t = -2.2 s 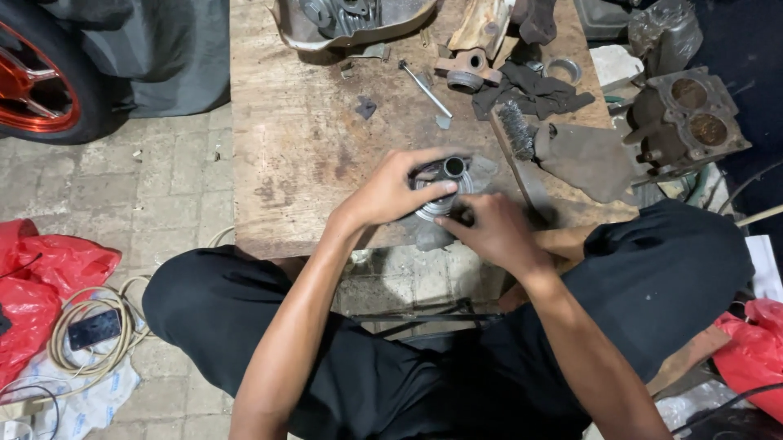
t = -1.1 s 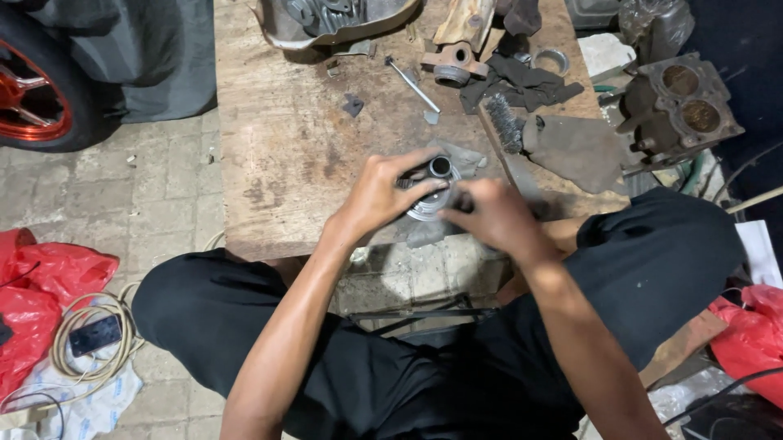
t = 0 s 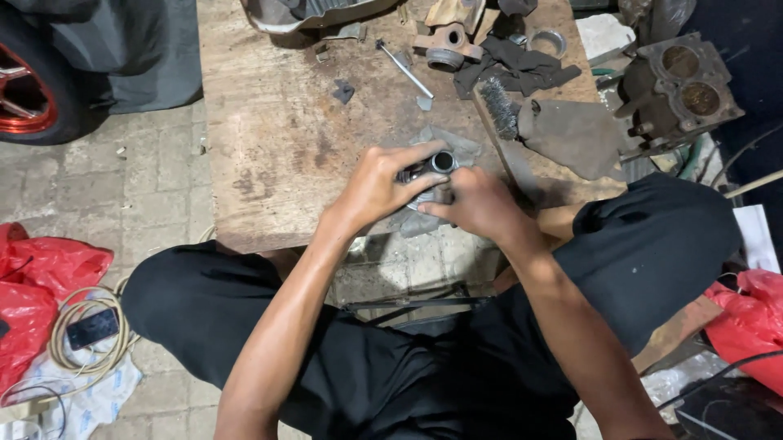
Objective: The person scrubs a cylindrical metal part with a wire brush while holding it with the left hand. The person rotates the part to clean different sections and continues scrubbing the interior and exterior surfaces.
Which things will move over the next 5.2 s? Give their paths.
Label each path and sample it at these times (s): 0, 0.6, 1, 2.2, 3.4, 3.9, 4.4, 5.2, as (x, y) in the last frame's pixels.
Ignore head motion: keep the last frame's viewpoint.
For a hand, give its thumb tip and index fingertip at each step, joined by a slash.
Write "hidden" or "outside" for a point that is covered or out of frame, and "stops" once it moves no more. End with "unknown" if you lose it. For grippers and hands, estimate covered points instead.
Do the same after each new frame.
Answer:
small piece of gray sandpaper: (444, 196) (455, 190) (460, 189) (450, 195) (444, 194) (455, 193) (462, 191) (483, 189)
left hand: (436, 180)/(444, 146) (435, 184)/(445, 153) (435, 184)/(443, 153) (435, 185)/(442, 152) (437, 180)/(442, 145) (437, 184)/(443, 149) (440, 183)/(447, 151) (431, 201)/(439, 178)
right hand: (427, 202)/(448, 200) (434, 210)/(450, 198) (447, 213)/(459, 204) (435, 212)/(457, 218) (427, 207)/(446, 206) (439, 213)/(459, 214) (427, 218)/(446, 206) (464, 190)/(472, 191)

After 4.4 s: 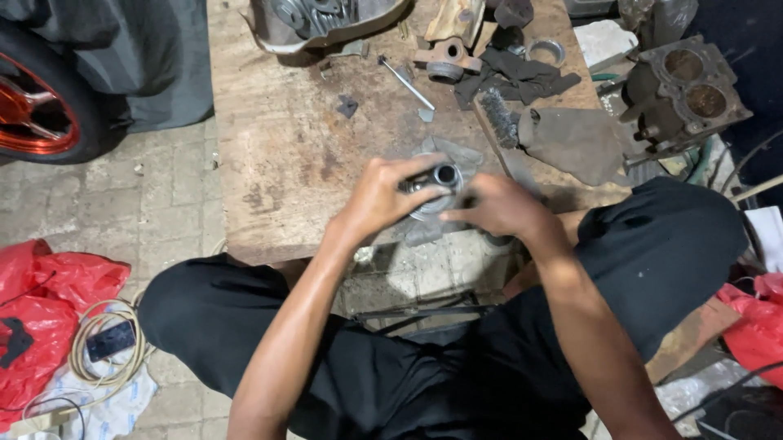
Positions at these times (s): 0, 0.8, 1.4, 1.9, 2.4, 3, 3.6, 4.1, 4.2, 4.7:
small piece of gray sandpaper: (464, 200) (483, 198) (478, 200) (461, 206) (450, 209) (453, 202) (445, 202) (444, 203) (455, 199) (465, 202)
left hand: (440, 193)/(446, 162) (431, 211)/(438, 188) (435, 201)/(443, 175) (438, 194)/(445, 167) (436, 193)/(440, 163) (433, 188)/(432, 155) (434, 188)/(434, 156) (431, 187)/(432, 156) (432, 187)/(432, 155) (437, 192)/(438, 159)
right hand: (429, 227)/(449, 215) (464, 199)/(472, 200) (461, 211)/(468, 206) (448, 213)/(459, 206) (440, 218)/(446, 205) (441, 216)/(453, 195) (435, 218)/(448, 199) (434, 219)/(447, 200) (439, 218)/(453, 191) (451, 219)/(462, 211)

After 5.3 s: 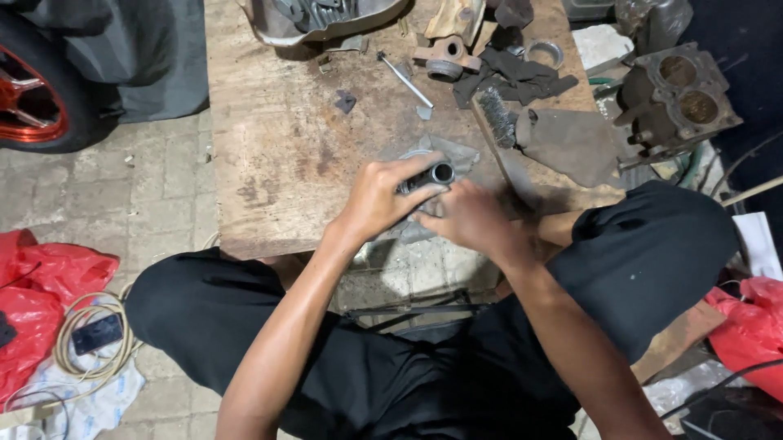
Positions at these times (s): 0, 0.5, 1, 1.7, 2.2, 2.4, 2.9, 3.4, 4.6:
small piece of gray sandpaper: (434, 208) (432, 204) (448, 202) (445, 199) (440, 204) (464, 194) (445, 204) (429, 210) (426, 210)
right hand: (421, 221)/(444, 211) (419, 219)/(440, 212) (432, 218)/(450, 212) (424, 211)/(443, 202) (429, 214)/(442, 208) (442, 208)/(477, 217) (422, 222)/(445, 221) (419, 219)/(434, 222) (415, 215)/(436, 215)

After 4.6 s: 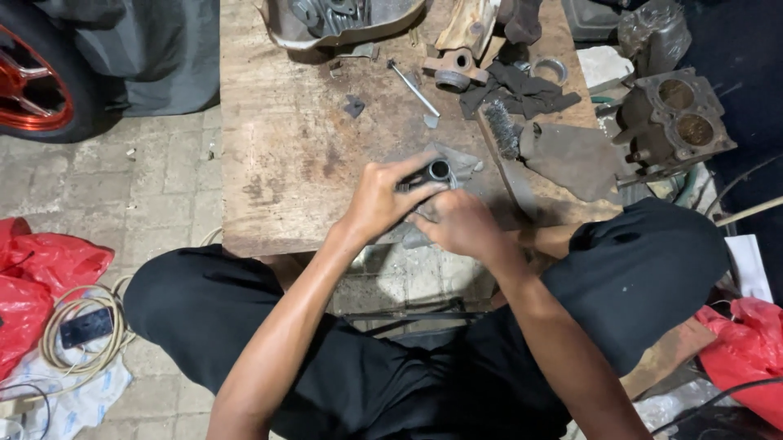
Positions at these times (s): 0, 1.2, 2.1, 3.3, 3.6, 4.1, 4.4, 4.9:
small piece of gray sandpaper: (427, 211) (425, 209) (444, 205) (431, 210) (446, 212) (435, 208) stops
right hand: (416, 216)/(436, 217) (417, 215)/(439, 210) (433, 220)/(453, 217) (421, 221)/(444, 226) (435, 219)/(452, 225) (422, 226)/(446, 223) (428, 221)/(440, 225) (421, 219)/(439, 226)

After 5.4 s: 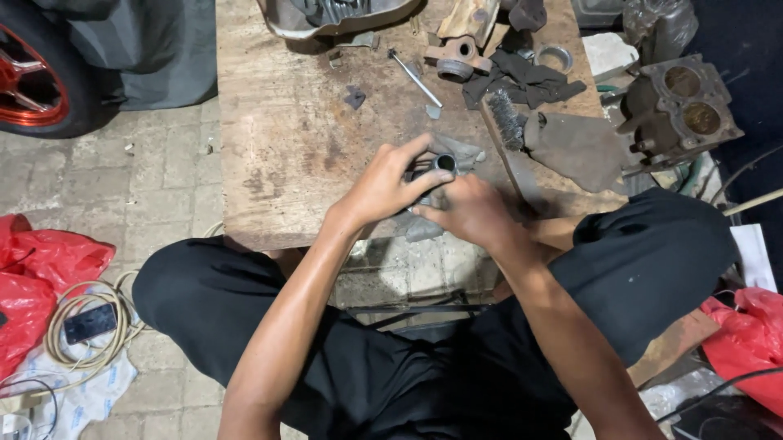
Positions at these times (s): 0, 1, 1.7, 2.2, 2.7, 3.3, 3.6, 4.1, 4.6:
small piece of gray sandpaper: (437, 199) (447, 201) (440, 201) (457, 202) (462, 199) (465, 185) (463, 195) (468, 204) (467, 196)
right hand: (421, 204)/(441, 206) (432, 213)/(447, 216) (422, 215)/(441, 210) (437, 215)/(456, 216) (442, 199)/(453, 206) (456, 192)/(465, 208) (451, 203)/(462, 214) (454, 208)/(462, 214) (452, 210)/(458, 209)

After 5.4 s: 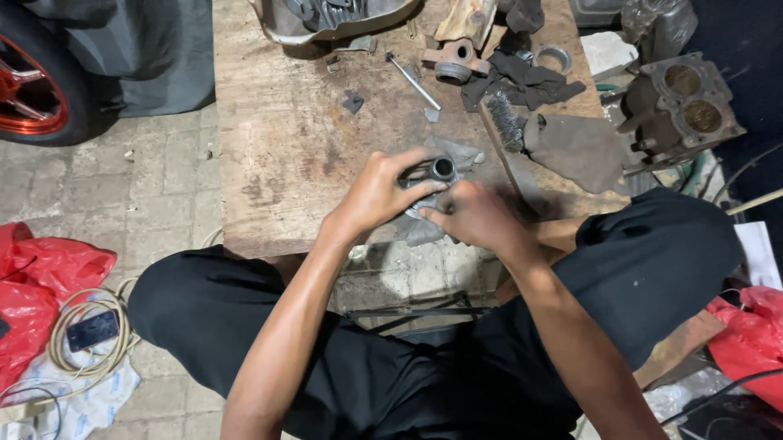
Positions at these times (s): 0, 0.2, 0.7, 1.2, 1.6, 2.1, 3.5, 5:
small piece of gray sandpaper: (443, 203) (459, 204) (443, 202) (443, 199) (444, 202) (450, 205) (433, 205) (441, 204)

